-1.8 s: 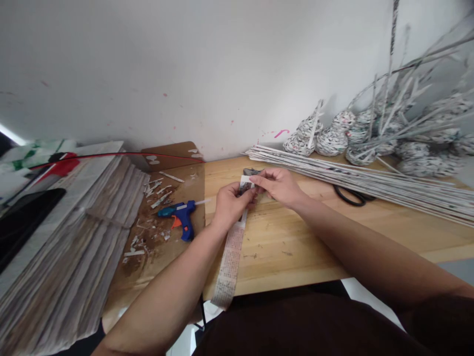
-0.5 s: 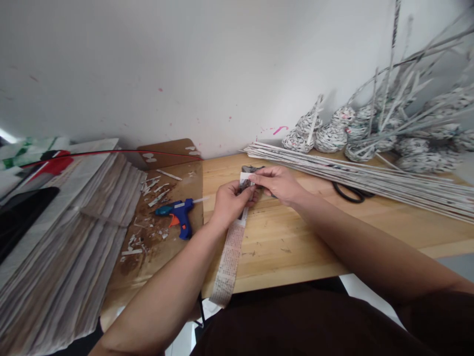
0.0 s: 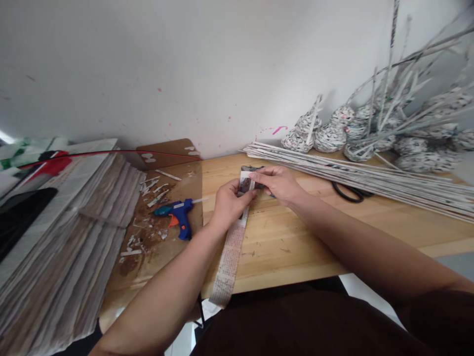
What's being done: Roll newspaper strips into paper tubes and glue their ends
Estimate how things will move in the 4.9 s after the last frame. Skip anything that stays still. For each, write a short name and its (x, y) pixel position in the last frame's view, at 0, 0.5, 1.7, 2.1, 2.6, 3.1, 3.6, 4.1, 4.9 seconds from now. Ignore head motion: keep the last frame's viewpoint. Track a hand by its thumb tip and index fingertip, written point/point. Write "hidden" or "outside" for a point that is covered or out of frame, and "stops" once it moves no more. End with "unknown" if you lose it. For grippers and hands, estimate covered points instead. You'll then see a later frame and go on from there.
left hand: (258, 191)/(253, 187) (261, 193)/(254, 193) (254, 182)/(253, 190) (254, 183)/(254, 187) (255, 189)/(253, 189) (257, 194)/(256, 191) (260, 189)/(256, 195) (258, 188)/(258, 197) (262, 190)/(263, 197)
right hand: (248, 174)/(251, 178) (245, 177)/(255, 182) (248, 182)/(248, 185) (249, 180)/(249, 184) (248, 179)/(250, 182) (247, 179)/(255, 182) (242, 183)/(256, 186) stops

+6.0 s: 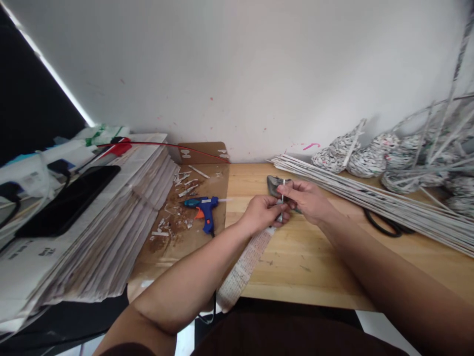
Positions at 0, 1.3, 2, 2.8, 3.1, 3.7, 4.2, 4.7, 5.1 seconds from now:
newspaper strip / paper tube: (256, 246) (262, 246) (265, 243) (264, 241) stops
left hand: (289, 206)/(292, 211) (294, 212)/(293, 216) (296, 212)/(293, 217) (295, 212)/(293, 219) (297, 214)/(292, 221) (295, 214)/(292, 221) (297, 221)/(295, 230) (296, 218)/(294, 227) (293, 213)/(292, 223)
right hand: (276, 188)/(284, 195) (278, 187)/(287, 193) (278, 190)/(283, 196) (278, 193)/(287, 197) (281, 187)/(289, 193) (282, 187)/(290, 194) (302, 171)/(295, 177) (292, 178)/(288, 183) (285, 191)/(281, 193)

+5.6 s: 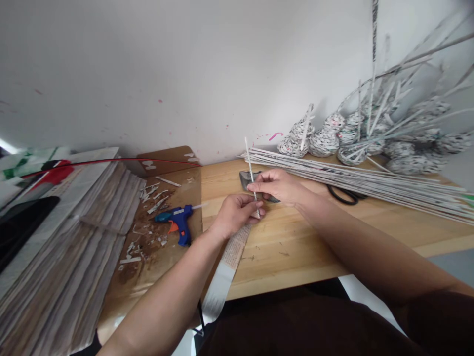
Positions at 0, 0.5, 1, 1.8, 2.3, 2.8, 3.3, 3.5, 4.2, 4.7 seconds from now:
newspaper strip / paper tube: (241, 234) (241, 233) (242, 234) (256, 228) (255, 226) (254, 222) (255, 215) stops
left hand: (265, 202)/(265, 210) (264, 201)/(264, 208) (267, 204)/(266, 213) (271, 217)/(270, 227) (270, 215)/(270, 224) (270, 210)/(267, 218) (267, 203)/(265, 211) stops
right hand: (246, 187)/(256, 190) (246, 192)/(252, 195) (247, 189)/(258, 191) (273, 148)/(271, 157) (263, 159)/(267, 170) (255, 170)/(263, 177) (250, 184)/(252, 189) (248, 184)/(250, 187) (247, 185)/(251, 188) (248, 186)/(255, 188)

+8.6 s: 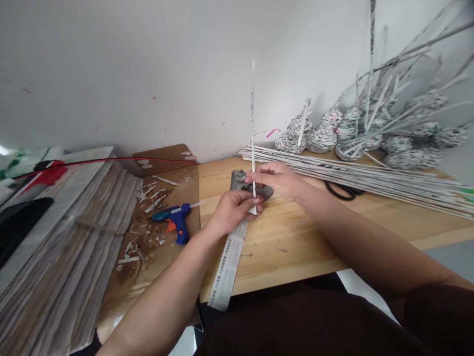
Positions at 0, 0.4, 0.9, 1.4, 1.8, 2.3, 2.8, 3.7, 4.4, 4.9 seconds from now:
newspaper strip / paper tube: (254, 205) (256, 202) (255, 198) (259, 191) (257, 188) (257, 183) (258, 171) (238, 176) (248, 130) (287, 115)
left hand: (265, 200)/(264, 206) (265, 201)/(265, 204) (264, 201)/(264, 205) (266, 203)/(266, 205) (266, 202)/(267, 204) (267, 203)/(269, 203) (267, 204)/(268, 205) (264, 246)/(265, 252) (269, 350)/(275, 339) outside/(272, 343)
right hand: (247, 176)/(247, 181) (249, 175)/(254, 180) (248, 178)/(250, 182) (251, 175)/(259, 176) (250, 176)/(251, 179) (253, 181)/(251, 182) (253, 182)/(248, 184) (242, 233)/(251, 226) (243, 313)/(243, 298) (241, 326)/(262, 295)

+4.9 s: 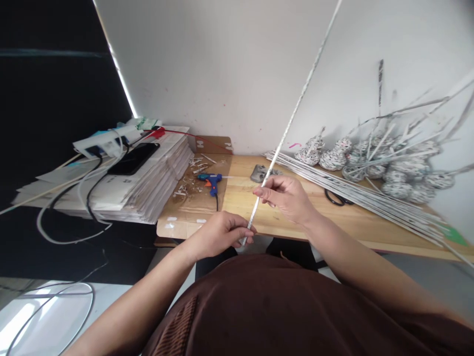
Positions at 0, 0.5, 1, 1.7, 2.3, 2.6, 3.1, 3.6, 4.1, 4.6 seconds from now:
newspaper strip / paper tube: (290, 125) (284, 140) (290, 149) (289, 154) (295, 147) (280, 152) (281, 154) (286, 151) (283, 141) (287, 139)
left hand: (253, 233)/(257, 237) (250, 235)/(255, 242) (248, 242)/(253, 247) (247, 242)/(250, 250) (247, 239)/(249, 248) (248, 239)/(250, 246) (248, 240)/(248, 250) (248, 245)/(249, 255) (249, 244)/(253, 250) (251, 240)/(253, 244)
right hand: (253, 191)/(261, 195) (252, 206)/(261, 209) (273, 178)/(264, 182) (265, 182)/(268, 195) (258, 196)/(262, 205) (250, 214)/(250, 218) (250, 216)/(251, 222) (258, 203)/(259, 205) (253, 209)/(256, 211) (253, 222)/(258, 216)

